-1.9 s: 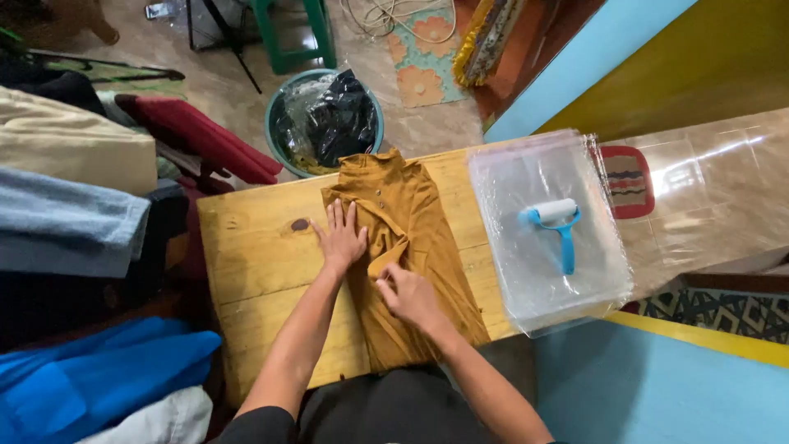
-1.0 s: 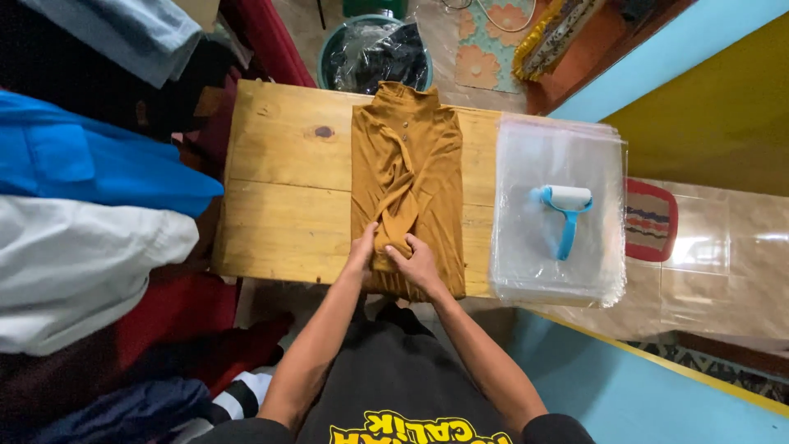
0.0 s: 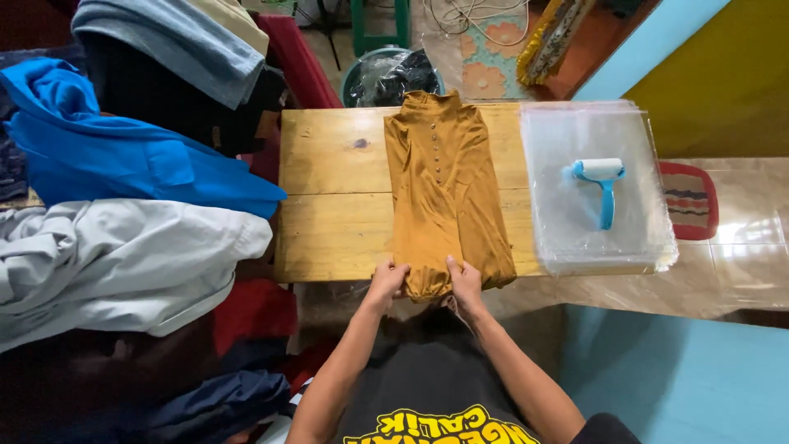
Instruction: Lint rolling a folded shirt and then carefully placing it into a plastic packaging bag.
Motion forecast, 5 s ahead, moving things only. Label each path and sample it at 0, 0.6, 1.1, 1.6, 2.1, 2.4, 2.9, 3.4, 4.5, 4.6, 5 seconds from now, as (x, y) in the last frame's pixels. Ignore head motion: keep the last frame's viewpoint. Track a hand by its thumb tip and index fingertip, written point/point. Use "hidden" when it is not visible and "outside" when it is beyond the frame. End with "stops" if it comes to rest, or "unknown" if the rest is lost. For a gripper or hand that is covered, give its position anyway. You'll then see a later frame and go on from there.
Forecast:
left hand: (411, 268)/(407, 268) (422, 285)/(413, 290) (411, 275)/(407, 282) (398, 138)/(391, 146) (388, 132)/(384, 137) (388, 129)/(379, 129) (393, 227)/(391, 228) (405, 280)/(393, 267) (408, 266)/(404, 270) (406, 266)/(403, 269) (398, 260)/(388, 253)
right hand: (448, 259)/(448, 275) (443, 289)/(449, 290) (456, 254)/(460, 254) (457, 224)/(457, 225) (469, 225)/(467, 224) (457, 238)/(468, 216) (414, 275)/(424, 269) (421, 260)/(425, 258) (460, 255)/(460, 254) (461, 256)/(460, 257) (452, 270)/(458, 265)

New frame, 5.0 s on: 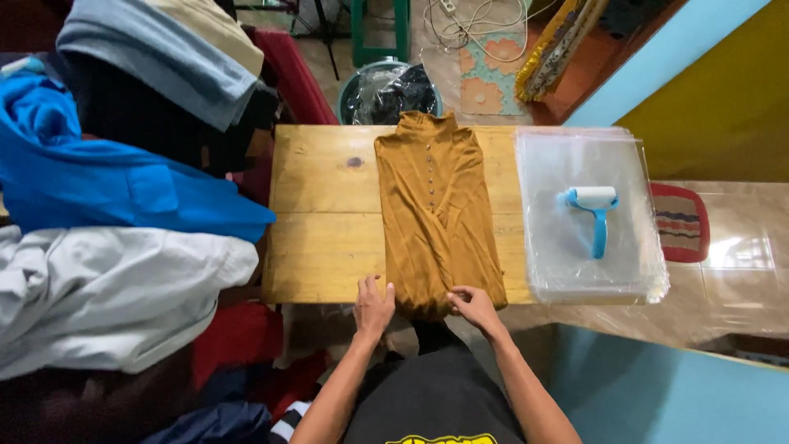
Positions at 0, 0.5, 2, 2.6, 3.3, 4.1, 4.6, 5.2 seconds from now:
mustard brown shirt: (436, 216) (437, 223) (435, 209) (439, 214) (436, 226) (433, 244) (430, 203) (426, 211)
left hand: (390, 286)/(380, 278) (378, 183)/(369, 183) (430, 227)/(424, 199) (384, 314)/(377, 327) (405, 294)/(392, 304) (411, 328)/(372, 294) (380, 167)/(387, 186) (414, 236)/(406, 215)
right hand: (445, 298)/(451, 292) (433, 233)/(446, 225) (433, 243)/(438, 213) (497, 317)/(503, 318) (478, 299)/(479, 322) (462, 339)/(467, 330) (496, 183)/(484, 191) (450, 226)/(459, 206)

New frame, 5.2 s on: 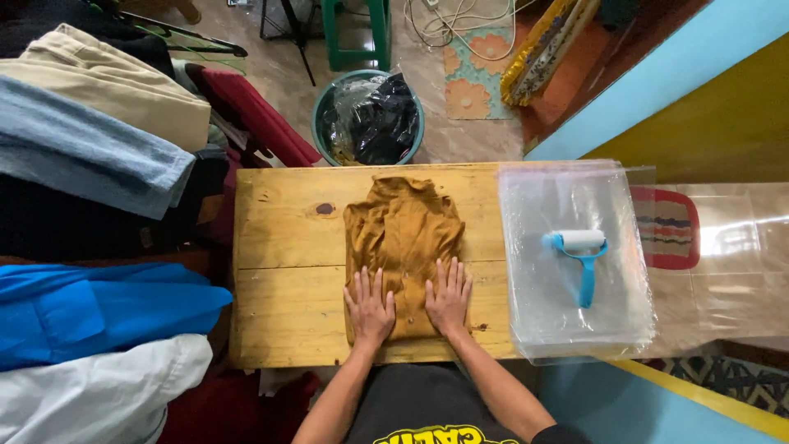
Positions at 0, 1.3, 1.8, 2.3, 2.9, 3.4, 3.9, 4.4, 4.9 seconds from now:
mustard brown shirt: (404, 257) (402, 274) (403, 272) (409, 279) (407, 283) (407, 278) (408, 276) (408, 280) (406, 273)
left hand: (390, 293)/(381, 269) (373, 209)/(386, 185) (381, 213)/(374, 209) (385, 212)/(384, 205) (380, 209)/(383, 210) (371, 215)/(382, 204) (374, 207)/(372, 208) (368, 201)/(366, 206) (364, 207)/(367, 197)
right hand: (429, 280)/(438, 258) (414, 208)/(408, 190) (414, 196)/(422, 187) (425, 218)/(411, 204) (424, 206)/(422, 217) (431, 208)/(415, 187) (418, 205)/(424, 197) (431, 200)/(427, 196) (435, 191)/(425, 185)

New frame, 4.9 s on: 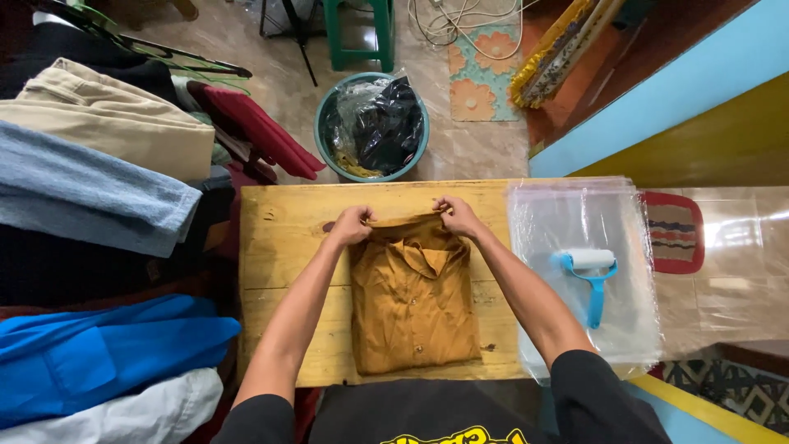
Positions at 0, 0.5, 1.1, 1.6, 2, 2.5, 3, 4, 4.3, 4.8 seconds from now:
mustard brown shirt: (413, 296) (413, 293) (413, 292) (409, 275) (402, 259) (413, 289) stops
blue lint roller: (594, 274) (594, 274) (594, 274) (594, 274) (594, 274) (594, 274) (589, 264) (443, 256) (466, 255) (335, 266)
left hand: (371, 229)/(374, 219) (400, 290)/(386, 259) (409, 297)/(389, 260) (411, 314)/(404, 281) (407, 306)/(397, 271) (419, 335)/(404, 303) (448, 348)/(441, 317) (453, 270)/(455, 280) (466, 272)/(473, 286) (348, 277)/(360, 283)
right hand: (443, 213)/(433, 206) (405, 310)/(397, 287) (433, 258)/(431, 242) (417, 296)/(428, 269) (436, 293)/(448, 267) (465, 326)/(479, 298) (581, 304)/(593, 305) (453, 366)/(457, 335) (458, 353)/(459, 328) (408, 341)/(410, 310)

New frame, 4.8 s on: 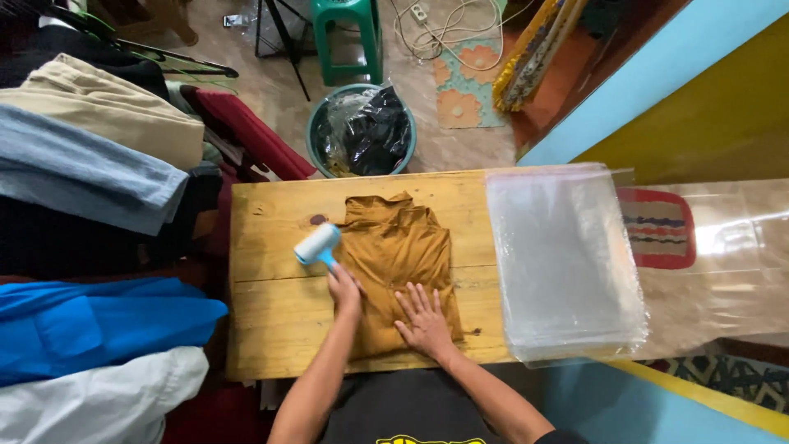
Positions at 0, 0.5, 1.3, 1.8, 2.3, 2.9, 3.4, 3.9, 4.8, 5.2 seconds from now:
mustard brown shirt: (394, 274) (384, 240) (385, 238) (385, 238) (385, 238) (389, 240) (357, 228) (362, 245) (412, 348) (402, 305)
blue lint roller: (322, 252) (361, 271) (327, 313) (422, 282) (330, 279) (275, 268) stops
left hand: (335, 264)/(347, 270) (357, 293)/(364, 303) (318, 332)/(319, 331) (412, 293)/(410, 293) (342, 303)/(331, 299) (292, 291)/(276, 288) (339, 311)/(316, 292) (400, 303)/(335, 278) (340, 331)/(362, 312) (348, 259)/(347, 252)
right hand: (394, 323)/(395, 292) (387, 284)/(388, 254) (433, 308)/(441, 280) (434, 311)/(442, 283) (436, 313)/(442, 279) (387, 318)/(368, 290) (373, 248)/(364, 250) (397, 219)/(381, 211) (468, 302)/(473, 313) (455, 239)/(454, 229)

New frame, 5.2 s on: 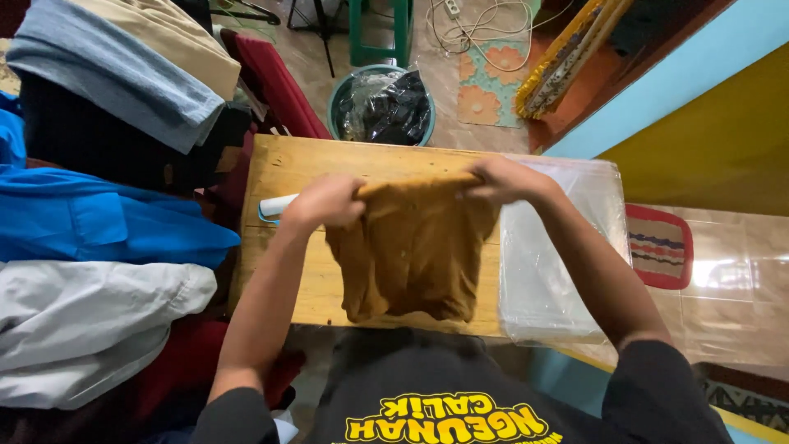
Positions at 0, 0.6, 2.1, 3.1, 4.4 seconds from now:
mustard brown shirt: (411, 247) (392, 239) (414, 248) stops
clear plastic bag: hidden hidden (538, 231) (412, 127) (241, 196)
clear plastic bag: hidden hidden hidden (472, 223) (433, 266)
left hand: (362, 207)/(360, 203) (364, 301)/(360, 274) (500, 215)/(503, 153) (403, 144)/(404, 134) (211, 214)/(207, 209)
right hand: (467, 199)/(467, 191) (429, 293)/(430, 270) (587, 225)/(584, 236) (540, 258)/(540, 257) (447, 251)/(452, 263)

